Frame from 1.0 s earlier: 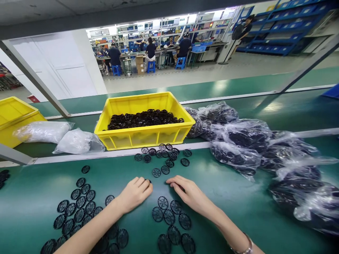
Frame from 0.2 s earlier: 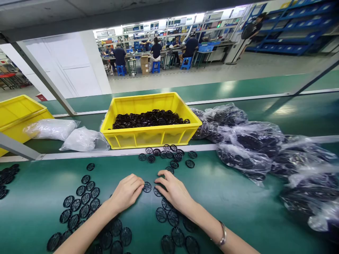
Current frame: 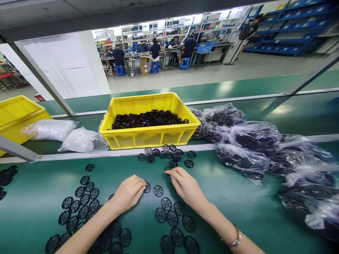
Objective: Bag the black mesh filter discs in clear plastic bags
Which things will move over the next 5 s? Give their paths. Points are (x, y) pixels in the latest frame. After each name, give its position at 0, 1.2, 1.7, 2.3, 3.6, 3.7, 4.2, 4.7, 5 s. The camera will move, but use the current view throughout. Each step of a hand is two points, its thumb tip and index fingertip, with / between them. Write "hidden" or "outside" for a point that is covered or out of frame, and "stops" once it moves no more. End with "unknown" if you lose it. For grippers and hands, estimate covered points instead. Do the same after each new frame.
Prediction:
black mesh filter disc: (147, 188) (144, 199) stops
black mesh filter disc: (168, 170) (172, 184) (172, 188) stops
black mesh filter disc: (150, 159) (150, 159) (152, 158) (148, 181) (147, 182) (147, 182) (147, 182) (141, 195) (139, 195)
black mesh filter disc: (156, 152) (156, 152) (156, 152) (151, 159) (158, 179) (158, 179) (158, 179) (150, 195) (148, 194)
black mesh filter disc: (141, 157) (141, 157) (141, 157) (141, 157) (141, 157) (141, 157) (141, 169) (140, 182) (138, 183)
black mesh filter disc: (148, 150) (148, 150) (148, 150) (148, 150) (147, 150) (144, 152) (154, 152) (156, 154) (152, 159)
left hand: (144, 187)/(147, 187) (151, 184)/(156, 176) (153, 160)/(154, 161) (146, 176)/(146, 176) (133, 167)/(130, 168) (128, 165)/(126, 167) (148, 181)/(151, 165) (149, 217)/(154, 190) (141, 201)/(144, 179)
right hand: (172, 177)/(164, 174) (174, 178)/(173, 180) (180, 173)/(179, 178) (152, 163)/(149, 162) (145, 152)/(145, 154) (143, 154)/(142, 156) (157, 150)/(155, 153) (155, 154)/(154, 153) (150, 159)/(151, 159)

